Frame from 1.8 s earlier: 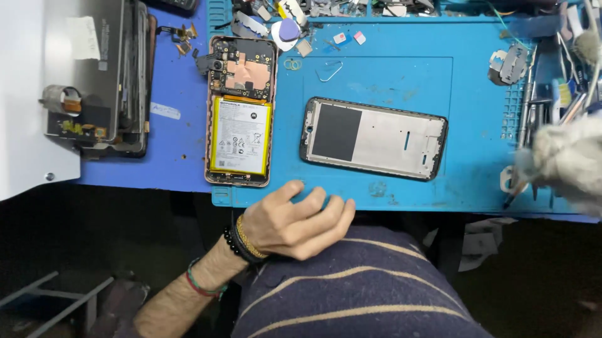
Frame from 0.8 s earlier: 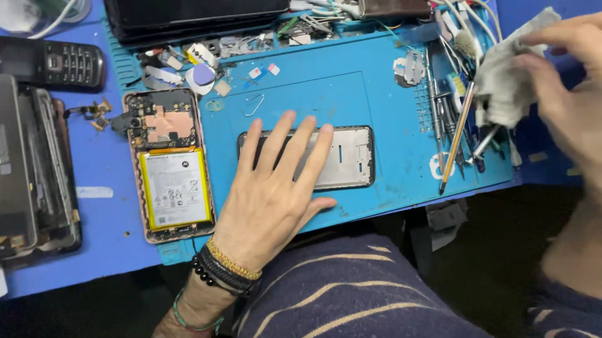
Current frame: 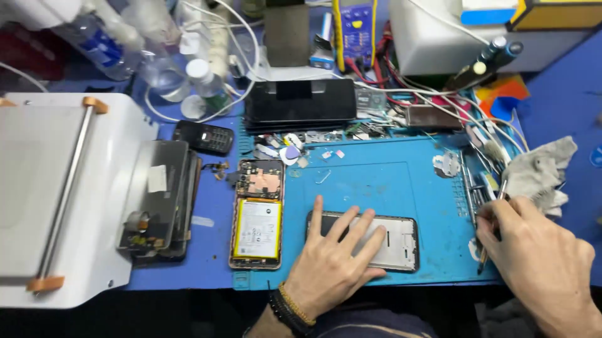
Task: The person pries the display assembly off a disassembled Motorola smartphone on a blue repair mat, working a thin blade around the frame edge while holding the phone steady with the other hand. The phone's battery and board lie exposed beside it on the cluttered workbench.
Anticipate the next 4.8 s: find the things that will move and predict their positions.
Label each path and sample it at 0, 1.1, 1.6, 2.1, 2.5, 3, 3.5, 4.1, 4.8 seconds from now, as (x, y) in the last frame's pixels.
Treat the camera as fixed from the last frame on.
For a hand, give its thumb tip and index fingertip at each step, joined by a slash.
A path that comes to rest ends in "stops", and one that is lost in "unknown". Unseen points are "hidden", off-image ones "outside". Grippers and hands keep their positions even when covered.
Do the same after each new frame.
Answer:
black and silver phone display frame: (363, 241) (351, 229) stops
thin metal scalpel blade: hidden hidden hidden hidden hidden hidden (522, 237) (420, 292) (455, 259)
left hand: (381, 270)/(376, 223) (378, 266)/(377, 224) (378, 263)/(378, 222) (380, 264)/(379, 223) (379, 266)/(380, 224) (378, 266)/(378, 225) (376, 272)/(371, 224) (376, 304)/(369, 281) (357, 283)/(344, 243)
right hand: (478, 221)/(492, 216) (514, 201)/(526, 190) (500, 215)/(527, 205) (491, 217)/(498, 199) (481, 200)/(490, 194) (484, 191)/(502, 196) (558, 256)/(562, 259) (429, 308)/(426, 298) (436, 287)/(425, 269)

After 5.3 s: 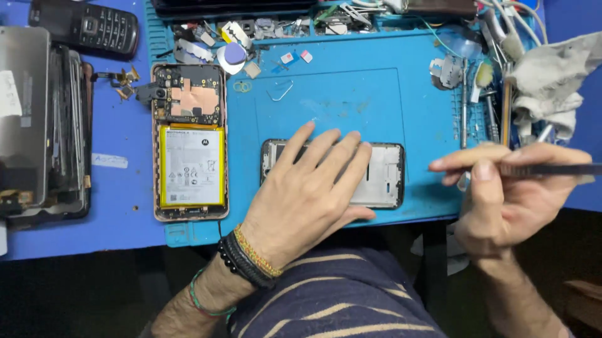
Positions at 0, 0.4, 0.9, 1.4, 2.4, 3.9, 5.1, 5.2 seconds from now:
black and silver phone display frame: (333, 174) (321, 176) (320, 168) (333, 174) (331, 176) stops
thin metal scalpel blade: (536, 171) (483, 165) (467, 183) (469, 191) (478, 183) (476, 148) (463, 142) (463, 143)
left hand: (368, 214)/(362, 142) (367, 198)/(363, 142) (371, 189)/(366, 144) (384, 216)/(378, 177) (389, 214)/(378, 176) (366, 169)/(367, 152) stops
right hand: (498, 153)/(517, 150) (444, 152)/(457, 152) (426, 161)/(442, 148) (432, 178)/(445, 163) (435, 174)/(436, 154) (446, 143)/(454, 134) (429, 138)/(442, 129) (430, 141)/(441, 131)

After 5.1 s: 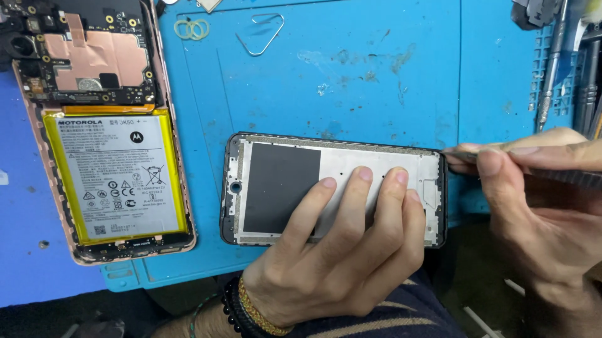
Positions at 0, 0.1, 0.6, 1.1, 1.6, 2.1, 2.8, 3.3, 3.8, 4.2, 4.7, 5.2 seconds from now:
black and silver phone display frame: (334, 191) (335, 190) (335, 190) (334, 190) (335, 190) (338, 188) (344, 190) (344, 190) (345, 189) (344, 194) (361, 209) (356, 198)
thin metal scalpel blade: (546, 173) (544, 173) (546, 170) (545, 166) (547, 172) (547, 224) (541, 239) (543, 227) (537, 227) (532, 219) (507, 216) (517, 213)
left hand: (402, 215)/(406, 195) (400, 215)/(408, 194) (405, 217)/(408, 196) (407, 218)/(409, 199) (410, 218)/(412, 200) (413, 219)/(417, 200) (410, 218)/(418, 203) (409, 218)/(417, 201) (410, 220)/(420, 202) (409, 225)/(416, 206) (420, 232)/(431, 222) (420, 241)/(422, 220)
right hand: (489, 155)/(514, 146) (487, 157)/(510, 147) (488, 149)/(502, 150) (474, 154)/(488, 154) (479, 148)/(489, 154) (495, 184)/(502, 172) (494, 217)/(475, 173) (496, 215)/(464, 177) (493, 220)/(453, 180) (483, 216)/(452, 182) (484, 221)/(471, 181) (480, 206)/(470, 170)

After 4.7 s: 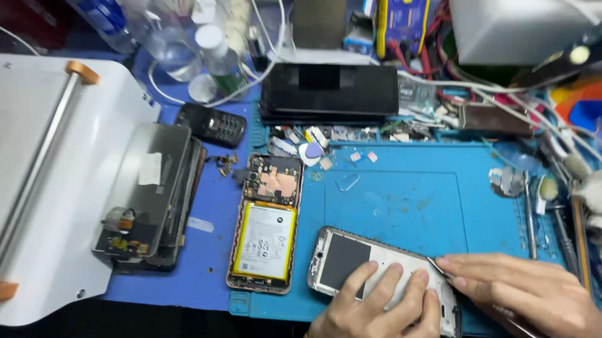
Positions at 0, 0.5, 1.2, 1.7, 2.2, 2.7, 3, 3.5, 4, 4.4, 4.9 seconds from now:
black and silver phone display frame: (384, 279) (381, 271) (376, 265) (371, 260) (372, 259) (379, 270) (377, 273) (380, 273) (391, 282) (401, 293) (400, 292)
thin metal scalpel blade: (489, 306) (496, 304) (495, 305) (487, 298) (498, 303) (482, 304) (479, 304) (477, 299) (501, 308) (514, 317) (475, 303)
left hand: (422, 301)/(427, 293) (423, 308)/(423, 292) (413, 305)/(421, 285) (405, 292)/(413, 272) (411, 292)/(417, 272) (436, 323)/(424, 287) (434, 325)/(422, 285) (436, 332)/(425, 289) (395, 325)/(407, 294) (400, 327)/(415, 304) (401, 328)/(416, 304)
right hand: (477, 311)/(458, 275) (471, 298)/(457, 268) (454, 280)/(447, 262) (449, 277)/(436, 256) (458, 289)/(433, 259) (447, 286)/(433, 260) (443, 285)/(433, 263) (436, 282)/(432, 260) (456, 292)/(452, 272) (460, 296)/(452, 275) (437, 283)/(432, 268)

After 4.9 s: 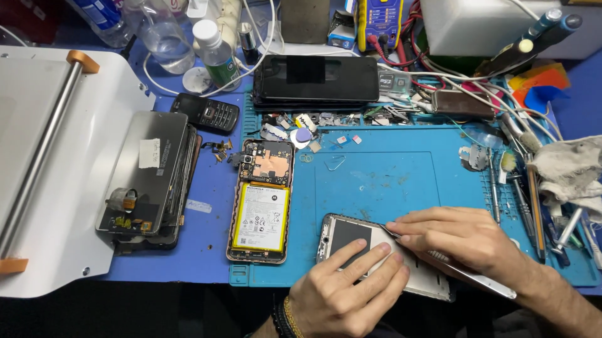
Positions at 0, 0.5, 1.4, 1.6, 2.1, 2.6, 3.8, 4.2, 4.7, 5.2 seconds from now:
black and silver phone display frame: (386, 257) (368, 249) (357, 247) (358, 248) stops
thin metal scalpel blade: (448, 264) (438, 262) (407, 256) (408, 256) (409, 255) (407, 255) (377, 250) stops
left hand: (388, 288)/(399, 266) (372, 287)/(381, 262) (364, 281)/(369, 257) (363, 282)/(370, 257) (367, 289)/(366, 262) (361, 284)/(366, 261) (362, 291)/(360, 264) (361, 285)/(359, 261) (360, 285)/(359, 263) (361, 291)/(362, 263)
right hand: (416, 251)/(412, 238) (397, 245)/(396, 235) (394, 262)/(371, 236) (389, 256)/(367, 233) (391, 255)/(369, 233) (386, 256)/(365, 232) (367, 255)/(343, 230) (357, 254)/(335, 229) (359, 253)/(337, 229) (362, 250)/(339, 228)

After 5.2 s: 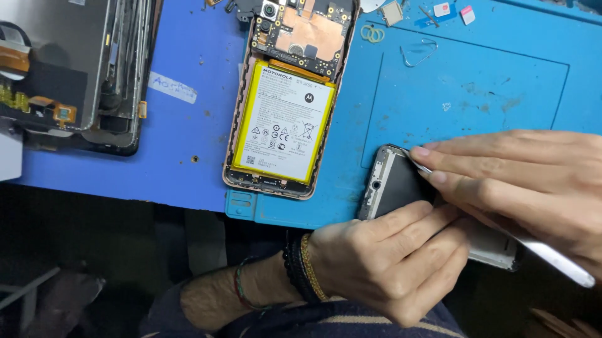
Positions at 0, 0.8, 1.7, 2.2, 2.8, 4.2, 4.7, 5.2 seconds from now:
black and silver phone display frame: (440, 207) (440, 207) (514, 246) (467, 221) (472, 227) (464, 224) stops
thin metal scalpel blade: (497, 225) (492, 218) (594, 180) outside (530, 261) (526, 244) stops
left hand: (435, 264)/(452, 230) (436, 258)/(453, 227) (491, 275)/(493, 275) (477, 274)/(492, 266) (470, 265)/(481, 238) (456, 253)/(472, 229) (458, 255)/(468, 233) (457, 254)/(466, 234)
right hand: (460, 213)/(429, 168) (445, 202)/(428, 164) (548, 158)/(570, 151) (543, 199)/(577, 185) (519, 208)/(509, 187) (509, 230)/(498, 196) (512, 206)/(503, 200) (508, 211)/(501, 200)

